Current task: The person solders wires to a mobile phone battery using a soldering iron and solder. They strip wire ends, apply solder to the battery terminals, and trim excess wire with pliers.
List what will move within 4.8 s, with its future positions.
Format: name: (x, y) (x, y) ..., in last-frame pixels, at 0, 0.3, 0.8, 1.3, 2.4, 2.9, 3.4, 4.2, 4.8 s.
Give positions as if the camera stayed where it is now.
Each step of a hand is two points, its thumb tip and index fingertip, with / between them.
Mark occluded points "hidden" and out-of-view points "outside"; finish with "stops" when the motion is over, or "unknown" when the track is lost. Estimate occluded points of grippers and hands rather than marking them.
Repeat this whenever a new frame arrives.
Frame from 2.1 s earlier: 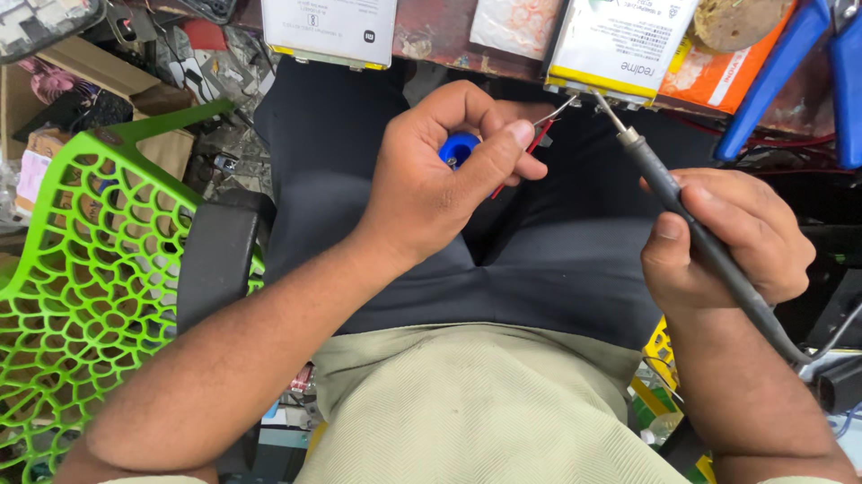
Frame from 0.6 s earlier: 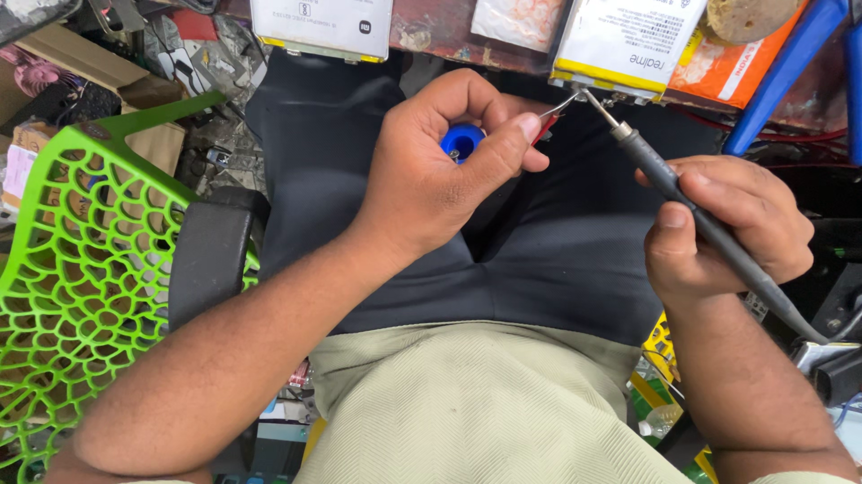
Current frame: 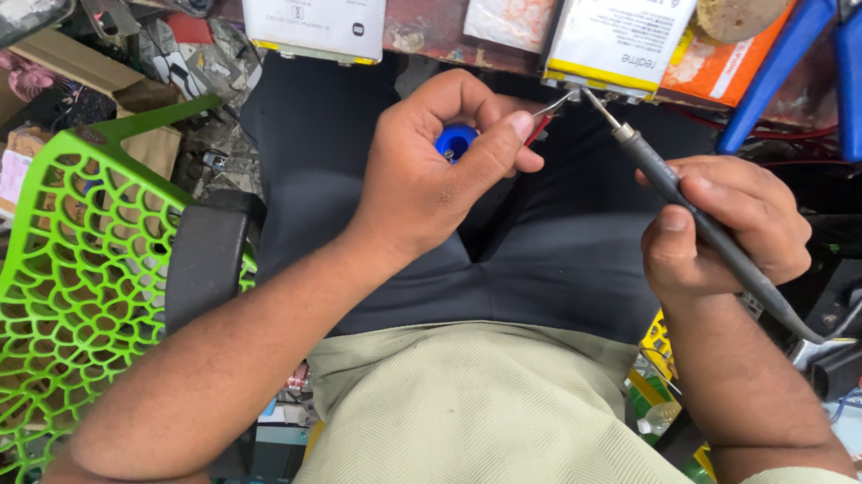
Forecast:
grey soldering iron: (700, 222) (711, 288) (703, 297) (715, 289) (724, 299) (717, 290) (715, 285) (713, 297) (712, 298)
blue solder wire spool: (457, 144) (505, 220) (507, 237) (517, 228) stops
short red wire: (536, 130) (579, 211) (572, 232) (584, 223) hidden hidden hidden hidden hidden
left hand: (522, 119)/(501, 136) (565, 204)/(543, 213) (555, 213)/(540, 223) (572, 204)/(557, 213) (573, 207)/(557, 215) (580, 216)/(564, 222) (575, 207)/(561, 214) (579, 217)/(562, 220) (582, 216)/(563, 221)
right hand: (665, 192)/(692, 172) (672, 247)/(698, 232) (669, 271)/(693, 261) (684, 262)/(711, 253) (690, 273)/(717, 265) (685, 260)/(707, 255) (683, 260)/(706, 253) (679, 271)/(704, 265) (680, 272)/(703, 266)

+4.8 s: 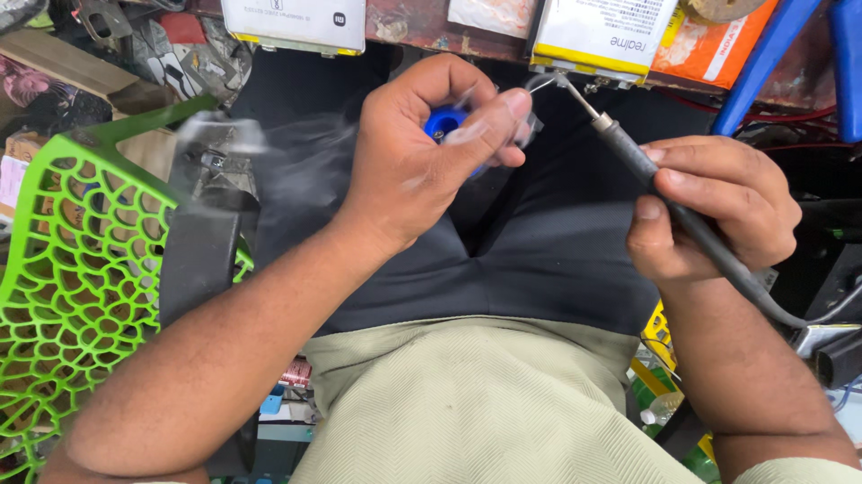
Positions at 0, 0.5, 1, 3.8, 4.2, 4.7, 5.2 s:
grey soldering iron: (680, 208) (680, 208) (676, 204) (797, 270) (836, 255) (823, 243) (824, 247)
blue solder wire spool: (448, 129) (448, 126) (450, 125) hidden outside stops
right hand: (644, 184)/(668, 172) (642, 180)/(669, 167) (641, 177)/(665, 164) (749, 226)/(794, 223) (818, 249)/(857, 221) (804, 250)/(846, 223) (803, 252)/(847, 226)

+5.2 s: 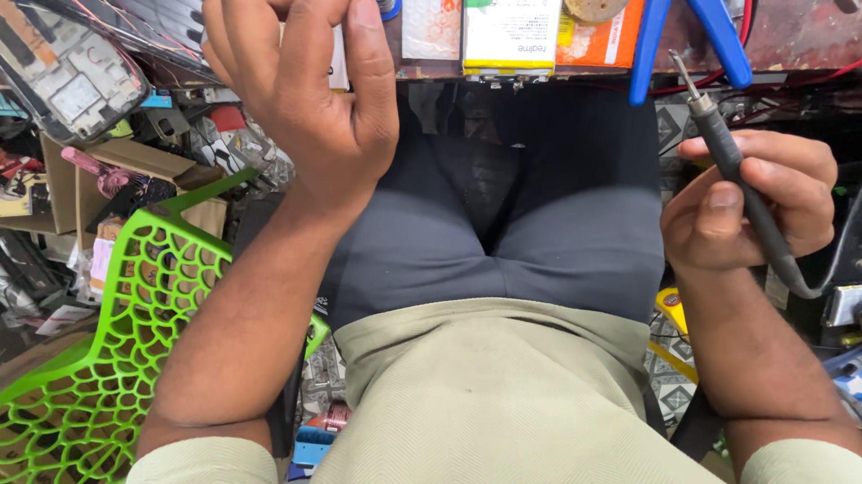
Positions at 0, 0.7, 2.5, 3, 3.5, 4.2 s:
white Mi phone battery: (334, 60) (334, 60) (334, 60) (334, 60) (315, 47) (454, 154)
left hand: (373, 10)/outside (371, 13)/outside (389, 22)/outside (431, 62)/(405, 24) (315, 137)/(299, 75) (335, 176)/(321, 140)
right hand: (723, 188)/(756, 161) (709, 179)/(741, 151) unknown

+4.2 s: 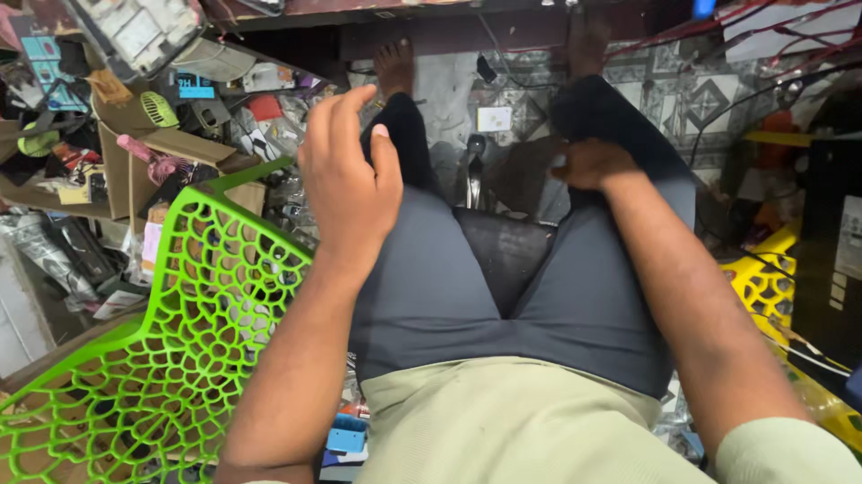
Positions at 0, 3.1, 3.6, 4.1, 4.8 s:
white Mi phone battery: (494, 120) hidden hidden (630, 194) (545, 206)
left hand: (381, 131)/(368, 92) (611, 132)/(613, 100) (620, 150)/(608, 135) (637, 215)/(636, 191) (546, 210)/(539, 188)
right hand: (513, 172)/(516, 151) (671, 100)/(660, 104) (634, 127)/(643, 119) (664, 338)/(713, 316) (573, 192)/(567, 180)

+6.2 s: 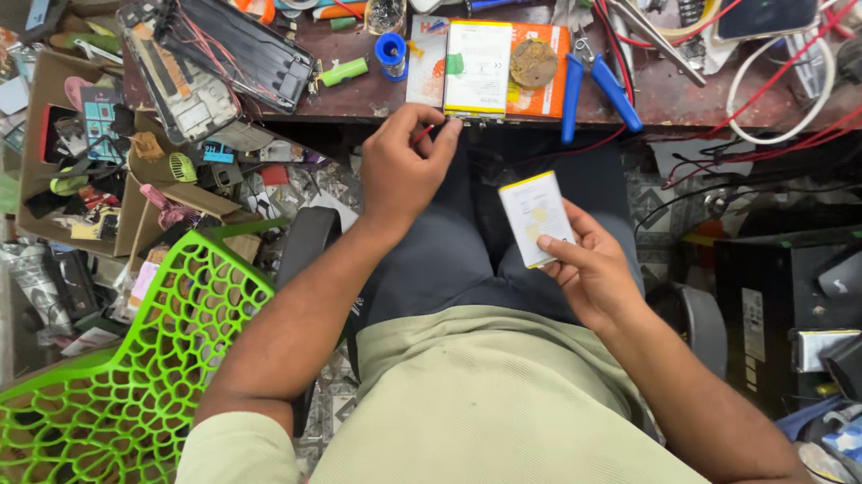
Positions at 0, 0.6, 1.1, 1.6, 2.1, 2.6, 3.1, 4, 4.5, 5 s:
white Mi phone battery: (537, 219) (550, 216) (547, 227) (539, 250) (546, 153) (492, 140) (404, 76) (429, 141) (445, 215) (484, 267)
short red wire: (423, 133) (424, 124) (460, 175) (493, 224) (472, 174) (483, 230) (547, 97) (561, 81) stops
left hand: (453, 126)/(436, 128) (450, 117)/(453, 144) (481, 158)/(460, 182) (507, 253)/(512, 232) (509, 181)/(516, 164) (463, 166)/(467, 139) (402, 122)/(390, 100) (434, 150)/(434, 102) (466, 155)/(453, 205) (529, 217)/(523, 219)
right hand: (547, 241)/(550, 203) (569, 226)/(562, 207) (562, 237)/(559, 214) (558, 234)/(571, 197) (608, 186)/(574, 165) (497, 251)/(498, 250) (583, 99)/(597, 91) (575, 121)/(587, 125) (498, 142)/(515, 133) (712, 154)/(733, 113)

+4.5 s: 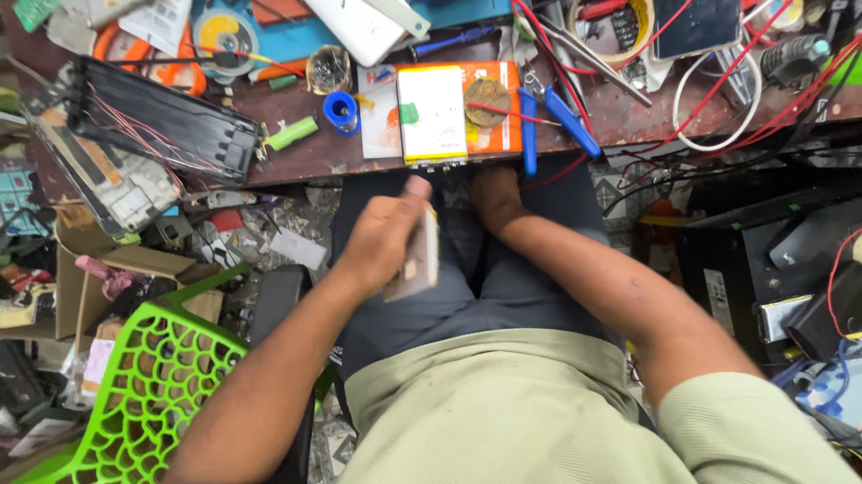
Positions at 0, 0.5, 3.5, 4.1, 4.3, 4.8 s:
white Mi phone battery: (415, 253) (462, 296) (457, 290) (448, 350) (443, 313) (482, 243)
pair of multimeter probes with leads: hidden (496, 235) (467, 205) (494, 354) (502, 301) (664, 223)
left hand: (426, 190)/(420, 240) (498, 241)/(492, 242) (495, 221)/(482, 229) (522, 317)/(535, 323) (502, 267)/(509, 295) (478, 232)/(484, 216)
right hand: (454, 166)/(469, 154) (671, 187)/(684, 147) outside (513, 296)/(458, 275) (560, 269)/(517, 252) (692, 256)/(622, 257)

